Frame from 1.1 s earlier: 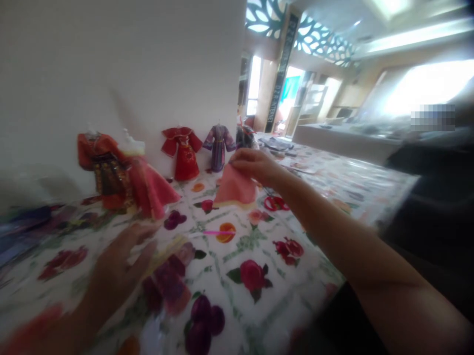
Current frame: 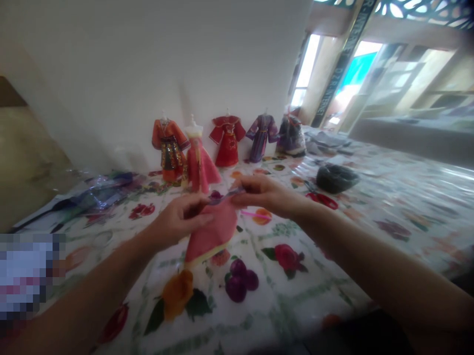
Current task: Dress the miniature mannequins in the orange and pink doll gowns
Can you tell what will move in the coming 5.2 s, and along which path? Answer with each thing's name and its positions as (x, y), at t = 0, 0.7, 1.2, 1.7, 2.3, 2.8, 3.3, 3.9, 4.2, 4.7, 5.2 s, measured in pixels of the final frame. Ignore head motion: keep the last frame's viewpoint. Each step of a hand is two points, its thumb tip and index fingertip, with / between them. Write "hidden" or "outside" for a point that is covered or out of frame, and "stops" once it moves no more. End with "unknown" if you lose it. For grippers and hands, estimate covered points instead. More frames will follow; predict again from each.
pink doll top with purple collar: (213, 228) (214, 225) (217, 219) (220, 227) (216, 229) (219, 238) (218, 251) (217, 242) (221, 235) (217, 242) (214, 237)
left hand: (216, 216)/(218, 208) (217, 220)/(219, 197) (220, 218)/(206, 222) (218, 212)/(221, 204) (206, 204)/(207, 203) (212, 208)/(208, 213) (215, 218)/(214, 221) (209, 222)/(214, 218) (213, 218)/(216, 213) (211, 215)/(213, 210) (206, 216)/(208, 208)
right hand: (232, 200)/(233, 200) (231, 188)/(232, 189) (234, 181)/(240, 184) (217, 186)/(230, 187) (219, 194)/(228, 191) (220, 204)/(227, 205) (220, 207)/(224, 216) (232, 196)/(218, 219) (229, 216)/(226, 220) (234, 202)/(239, 220) (219, 283)/(223, 291)

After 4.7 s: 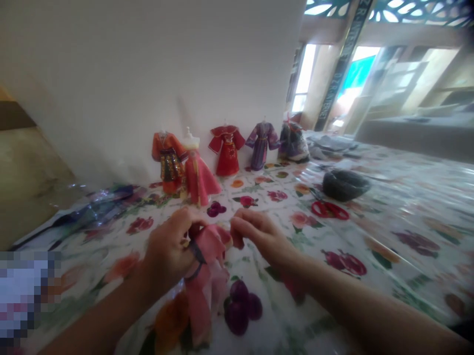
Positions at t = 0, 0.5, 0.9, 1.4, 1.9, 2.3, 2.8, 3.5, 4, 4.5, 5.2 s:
pink doll top with purple collar: (207, 268) (205, 263) (205, 263) (208, 263) (208, 272) (214, 274) (226, 263) (230, 242) (220, 241) (223, 231) (267, 210)
left hand: (205, 233)/(208, 227) (200, 234)/(201, 225) (205, 234)/(205, 229) (203, 237)/(204, 233) (212, 242)/(211, 240) (210, 239)/(213, 238) (221, 245)/(225, 230) (211, 214)/(217, 215) (205, 213)/(201, 216) (203, 213)/(198, 213) (204, 232)/(201, 230)
right hand: (229, 218)/(235, 237) (212, 317)/(218, 325) (215, 262)/(208, 262) (214, 255)/(210, 269) (222, 234)/(227, 248) (226, 229)/(225, 242) (232, 223)/(226, 229) (249, 210)/(237, 211) (245, 202)/(244, 215) (251, 193)/(251, 202) (287, 173)/(285, 181)

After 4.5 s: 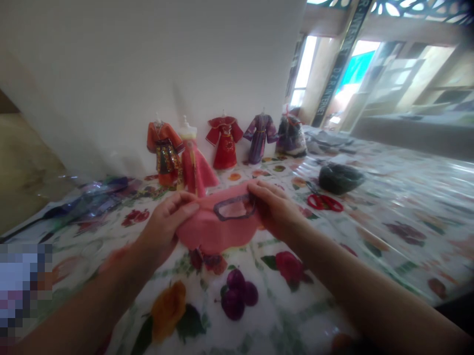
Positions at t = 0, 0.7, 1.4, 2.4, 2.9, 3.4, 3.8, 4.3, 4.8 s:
pink doll top with purple collar: (221, 221) (266, 200) (265, 199) (258, 203) (261, 200) (264, 197) (275, 192) (285, 190) (272, 198)
purple patterned doll sash with yellow band: (208, 259) (208, 259) (207, 248) (205, 242) (208, 245) (209, 241) (211, 241) (227, 232) (225, 237)
left hand: (200, 203)/(195, 203) (201, 223)/(198, 221) (198, 234)/(192, 237) (194, 235)/(202, 237) (198, 240)/(207, 240) (202, 233)/(219, 220) (206, 232)/(222, 216) (219, 218)/(236, 206) (226, 205)/(231, 207)
right hand: (249, 183)/(249, 192) (286, 162)/(285, 170) (288, 162)/(284, 167) (276, 166)/(267, 170) unknown

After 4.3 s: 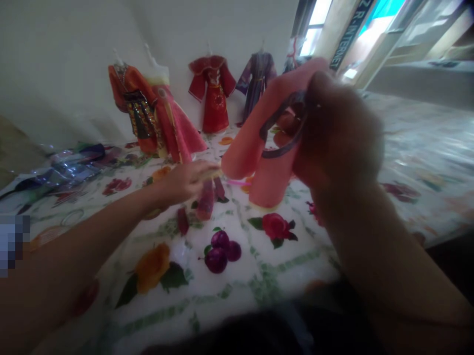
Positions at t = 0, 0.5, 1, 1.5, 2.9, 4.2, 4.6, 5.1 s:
pink doll top with purple collar: (273, 140) (255, 152) (246, 158) (248, 161) (250, 156) (169, 236) (164, 232) (155, 284)
purple patterned doll sash with yellow band: (204, 195) (204, 199) (206, 196) (207, 193) (214, 196) hidden hidden (213, 181)
left hand: (202, 183)/(221, 170) (208, 168)/(216, 171) (203, 201)/(212, 208) (189, 197)/(197, 195) (216, 155)/(217, 165) (123, 240)/(128, 209) (111, 241)/(117, 229) (90, 261)/(112, 236)
right hand: (310, 76)/(315, 90) (284, 98)/(283, 111) (274, 108)/(262, 116) (274, 113)/(257, 118) (279, 103)/(270, 109) (211, 167)/(207, 176) (206, 177)/(208, 185) (218, 191)/(211, 194)

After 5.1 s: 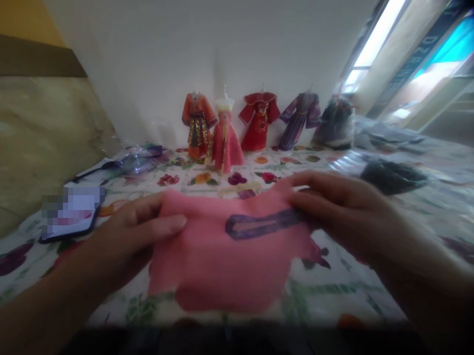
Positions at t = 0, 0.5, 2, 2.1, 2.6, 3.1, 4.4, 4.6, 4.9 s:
pink doll top with purple collar: (230, 248) (219, 243) (230, 242) (228, 242) (223, 252) (220, 245) stops
left hand: (189, 220)/(196, 210) (195, 219)/(193, 219) (238, 201)/(232, 207) (243, 199)/(238, 204) (257, 203)/(253, 208) (214, 210)/(208, 216) unknown
right hand: (286, 193)/(274, 196) (245, 208)/(241, 199) (242, 242)/(239, 192) (244, 231)/(239, 193) (247, 224)/(238, 202) (267, 216)/(261, 224) (274, 242)/(275, 252) (280, 247)/(272, 240) (254, 232)/(248, 230)

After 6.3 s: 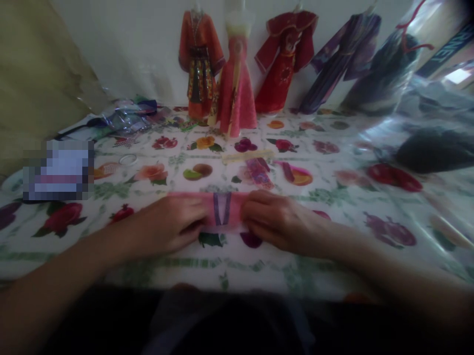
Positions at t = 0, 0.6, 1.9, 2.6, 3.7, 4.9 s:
pink doll top with purple collar: (221, 211) (217, 213) (222, 206) (193, 212) (191, 209) (188, 203)
left hand: (205, 226)/(207, 229) (169, 196)/(170, 197) (169, 197)/(170, 199) (166, 210)/(171, 208) (170, 208)/(171, 207) (170, 207)/(174, 199)
right hand: (249, 222)/(249, 228) (253, 223)/(250, 232) (185, 237)/(171, 234) unknown

